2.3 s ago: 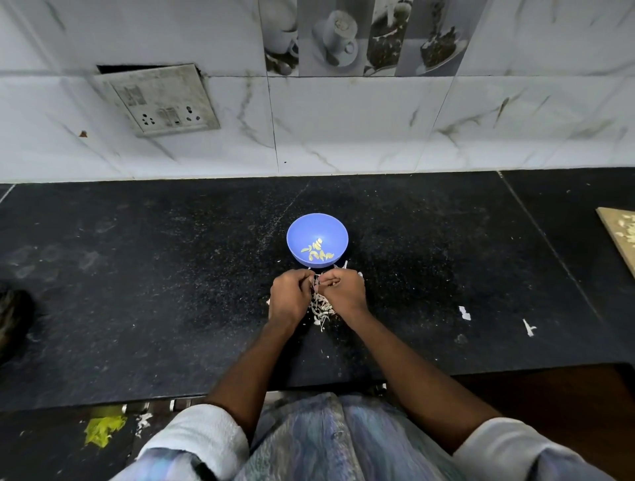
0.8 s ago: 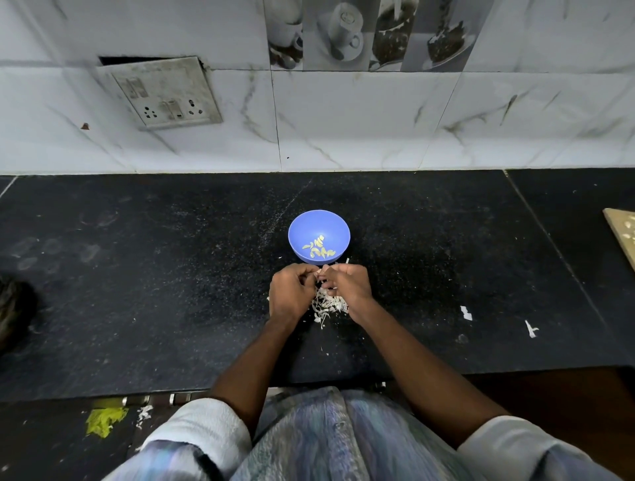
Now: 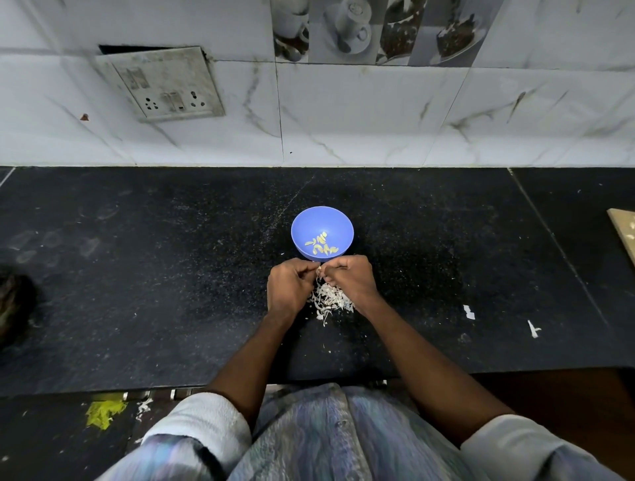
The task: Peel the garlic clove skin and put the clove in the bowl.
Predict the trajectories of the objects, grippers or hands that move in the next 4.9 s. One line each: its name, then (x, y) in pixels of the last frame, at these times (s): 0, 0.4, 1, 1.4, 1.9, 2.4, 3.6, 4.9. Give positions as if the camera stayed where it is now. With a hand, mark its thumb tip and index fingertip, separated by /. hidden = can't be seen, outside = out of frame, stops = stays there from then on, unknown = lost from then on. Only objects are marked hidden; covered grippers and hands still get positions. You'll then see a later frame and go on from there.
left hand: (315, 275)/(319, 266) (318, 275)/(320, 270) (320, 280)/(328, 275) (325, 277)/(327, 271) (324, 280)/(327, 274) (321, 276)/(325, 270) (322, 273)/(325, 272) (327, 267)/(327, 266)

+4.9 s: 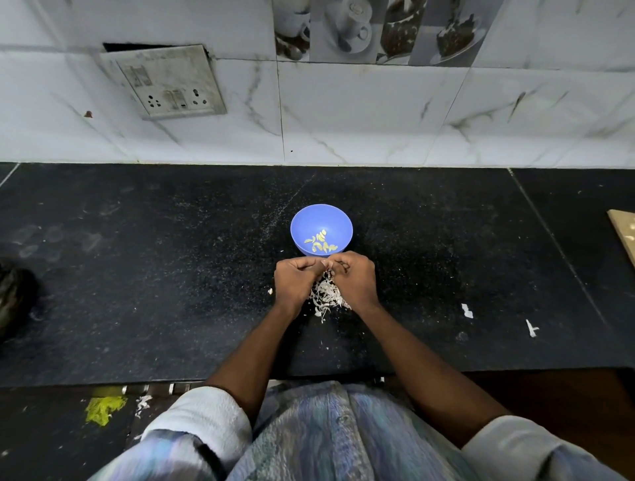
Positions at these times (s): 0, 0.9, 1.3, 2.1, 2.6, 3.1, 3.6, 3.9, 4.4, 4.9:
small garlic clove: (326, 262) (330, 265) (333, 273) (326, 269) stops
left hand: (326, 264)/(326, 263) (323, 267)/(323, 273) (335, 278)/(322, 283) (324, 270)/(325, 266) (319, 273)/(325, 271) (321, 272)/(327, 271) (321, 277)/(323, 281) (324, 276)/(320, 279) (321, 272)/(319, 273) (323, 273)/(326, 266)
right hand: (331, 265)/(328, 265) (336, 268)/(331, 267) (337, 269)/(333, 270) (327, 274)/(322, 272) (331, 274)/(328, 272) (333, 274)/(329, 271) (334, 278)/(329, 273) (330, 274)/(327, 268) (328, 272)/(324, 268) (332, 269)/(329, 267)

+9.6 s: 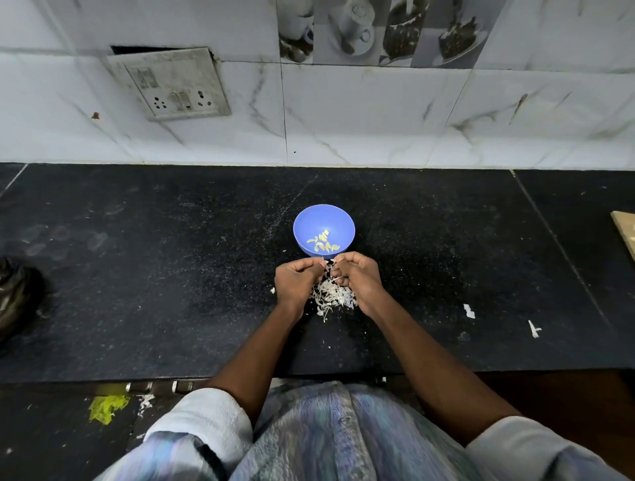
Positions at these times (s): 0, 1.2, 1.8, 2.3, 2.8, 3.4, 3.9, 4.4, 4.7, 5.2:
left hand: (323, 266)/(322, 263) (321, 271)/(320, 266) (321, 270)/(316, 281) (328, 270)/(326, 262) (320, 274)/(328, 259) (329, 269)/(331, 265) (327, 271)/(330, 276) (323, 267)/(323, 274) (324, 263)/(327, 266) (330, 269)/(330, 267)
right hand: (339, 264)/(334, 263) (330, 272)/(327, 278) (337, 271)/(331, 276) (333, 273)/(332, 281) (331, 277)/(331, 281) (338, 271)/(336, 275) (339, 271)/(341, 282) (337, 267)/(334, 274) (340, 268)/(335, 275) (332, 267)/(336, 280)

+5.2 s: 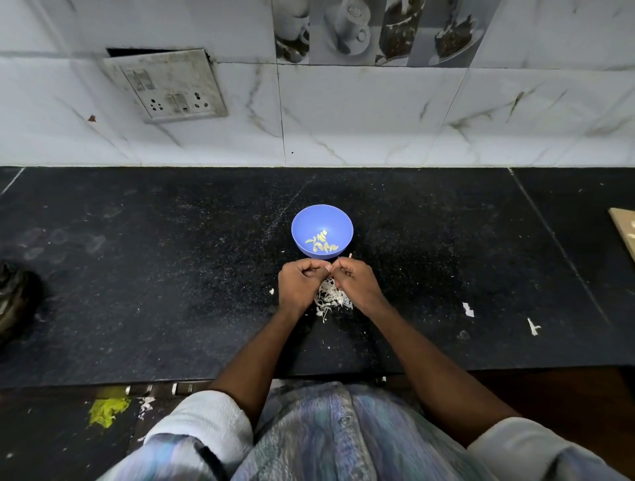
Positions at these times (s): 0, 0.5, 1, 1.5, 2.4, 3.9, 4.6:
small garlic clove: (330, 268) (330, 269) (332, 271) (329, 267) (312, 241) (332, 271) (329, 269)
left hand: (328, 269)/(328, 267) (322, 268)/(319, 273) (326, 284)/(334, 269) (316, 274)/(321, 268) (302, 237)/(300, 238) (329, 278)/(333, 269) (324, 269)/(328, 267)
right hand: (330, 267)/(335, 280) (341, 271)/(335, 277) (334, 273)/(339, 286) (345, 272)/(336, 268) (321, 249)/(326, 257) (337, 279)/(331, 275) (330, 277)/(330, 274)

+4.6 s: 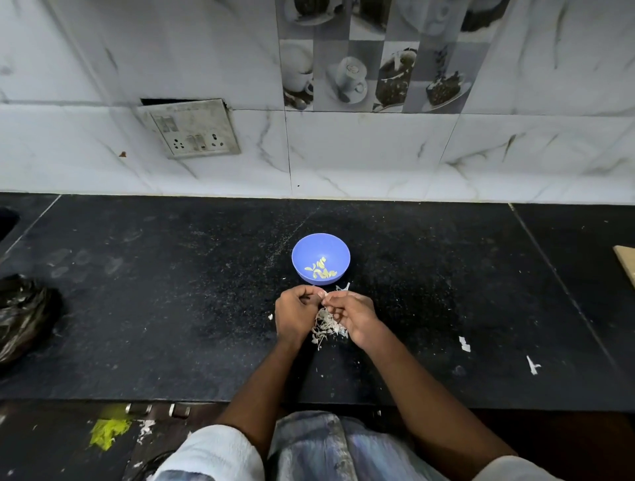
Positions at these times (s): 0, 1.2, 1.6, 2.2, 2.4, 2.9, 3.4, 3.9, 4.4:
left hand: (320, 297)/(323, 295) (320, 300)/(324, 301) (321, 302)/(323, 304) (322, 313)/(319, 324) (320, 308)/(322, 316) (319, 299)/(323, 304) (319, 298)/(325, 302) (323, 299)/(324, 307) (321, 303)/(326, 294)

